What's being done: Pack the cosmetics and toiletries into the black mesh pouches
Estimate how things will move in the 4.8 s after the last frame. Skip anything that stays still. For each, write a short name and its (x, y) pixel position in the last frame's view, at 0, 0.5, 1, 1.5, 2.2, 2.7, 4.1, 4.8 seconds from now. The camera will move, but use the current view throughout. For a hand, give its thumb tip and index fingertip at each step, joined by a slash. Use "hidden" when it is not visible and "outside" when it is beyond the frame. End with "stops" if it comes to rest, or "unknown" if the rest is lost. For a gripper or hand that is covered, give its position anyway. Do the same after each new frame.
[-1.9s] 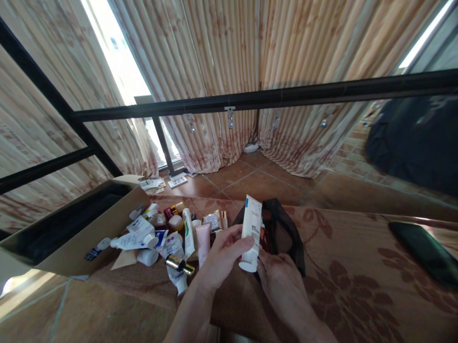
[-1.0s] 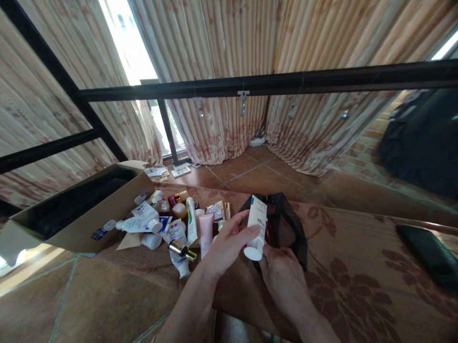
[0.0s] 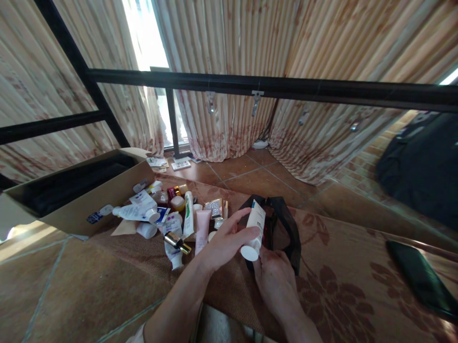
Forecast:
left hand: (261, 230)/(253, 210) (261, 229)/(254, 211) (261, 228)/(253, 210) (261, 227)/(252, 211) (262, 228)/(254, 212) (262, 230)/(254, 213) (267, 237)/(257, 218) (265, 238)/(255, 218)
right hand: (256, 249)/(250, 251) (255, 250)/(249, 253) (255, 252)/(248, 251) (253, 252)/(248, 252) (254, 253)/(249, 255) (255, 252)/(248, 258) (255, 256)/(249, 264) (253, 256)/(248, 263)

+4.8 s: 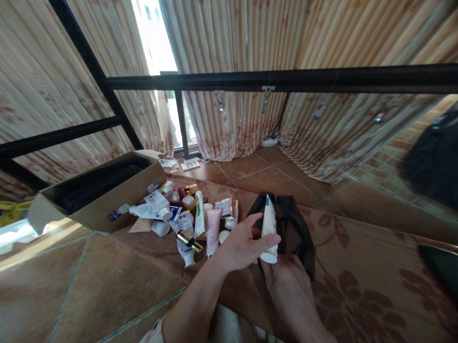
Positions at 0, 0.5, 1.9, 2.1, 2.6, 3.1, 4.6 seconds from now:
black mesh pouch: (288, 233) (287, 231) (281, 231) stops
left hand: (279, 237)/(266, 217) (278, 235)/(267, 218) (274, 232)/(264, 220) (270, 230)/(260, 219) (272, 230)/(259, 217) (269, 230)/(262, 234) (272, 241)/(277, 231)
right hand: (265, 256)/(260, 263) (265, 256)/(258, 262) (260, 255)/(256, 262) (258, 258)/(254, 258) (259, 264)/(257, 267) stops

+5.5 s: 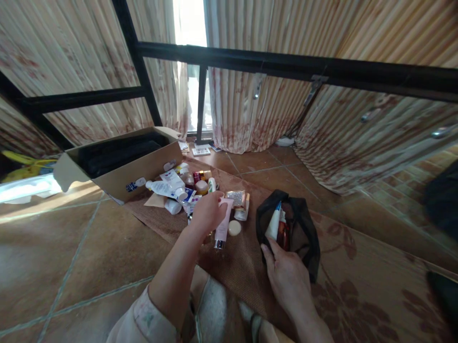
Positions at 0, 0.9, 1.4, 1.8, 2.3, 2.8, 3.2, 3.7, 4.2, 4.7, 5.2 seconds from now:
black mesh pouch: (288, 232) (289, 230) (286, 232) (297, 235) (299, 236) (301, 237) stops
pink tube with silver cap: (223, 225) (223, 225) (223, 225) (223, 225) (223, 225) (223, 225) (223, 225) (224, 239) (229, 229) (234, 218) (240, 207)
left hand: (224, 203)/(225, 197) (271, 228)/(271, 209) (269, 229)/(274, 201) (272, 229)/(285, 204) (284, 226)/(289, 216) (294, 227)/(296, 216) (291, 225)/(294, 216) (241, 204)/(238, 197) (235, 215)/(239, 204) (235, 211)/(240, 197) (243, 197)/(243, 176)
right hand: (266, 248)/(263, 239) (268, 249)/(265, 245) (327, 239)/(333, 235) (321, 242)/(321, 229) (325, 246)/(315, 239) (321, 242)/(317, 237) (328, 252)/(317, 237) stops

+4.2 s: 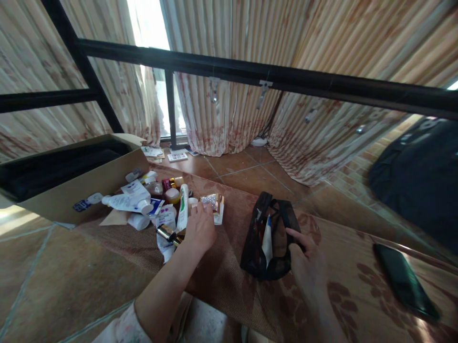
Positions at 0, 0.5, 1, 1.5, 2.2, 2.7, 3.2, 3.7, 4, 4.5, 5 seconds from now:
pink tube with silver cap: (200, 239) (204, 227) (208, 214) (216, 210) (219, 212) (219, 212) (218, 207) (222, 205) (231, 212) stops
left hand: (207, 222)/(212, 210) (208, 218)/(212, 203) (210, 204)/(210, 182) (221, 217)/(225, 215) (217, 227)/(221, 224) (216, 227)/(219, 224) (219, 218)/(217, 215) (226, 202)/(225, 212) (234, 204)/(235, 217) (238, 207)/(240, 220) (227, 207)/(240, 209)

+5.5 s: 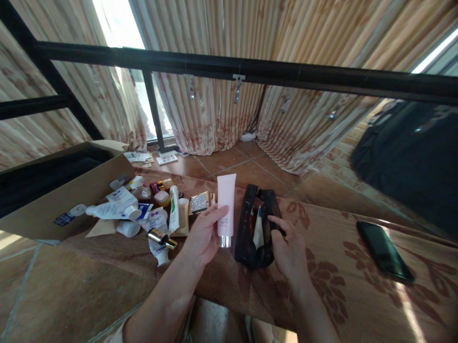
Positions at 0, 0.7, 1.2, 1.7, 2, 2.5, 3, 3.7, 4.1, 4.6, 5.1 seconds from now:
pink tube with silver cap: (225, 209) (221, 213) (215, 214) (216, 210) (221, 211) (220, 209) (228, 204) (252, 194) (251, 201) (254, 214) (254, 227)
left hand: (230, 208)/(228, 208) (222, 202)/(225, 210) (211, 205)/(222, 206) (212, 203)/(227, 206) (216, 201)/(233, 206) (217, 203)/(231, 206) (235, 213)/(236, 203) (268, 211)/(263, 198) (263, 225)/(254, 199) (266, 234)/(259, 208) (258, 232)/(249, 211)

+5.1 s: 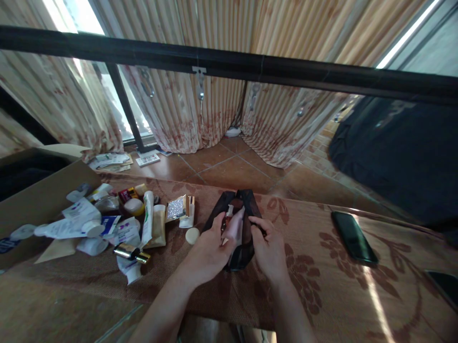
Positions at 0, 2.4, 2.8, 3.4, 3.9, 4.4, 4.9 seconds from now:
white sachet with purple print: (127, 244) (127, 244) (127, 244) (126, 247) (134, 254) (158, 238) (177, 218)

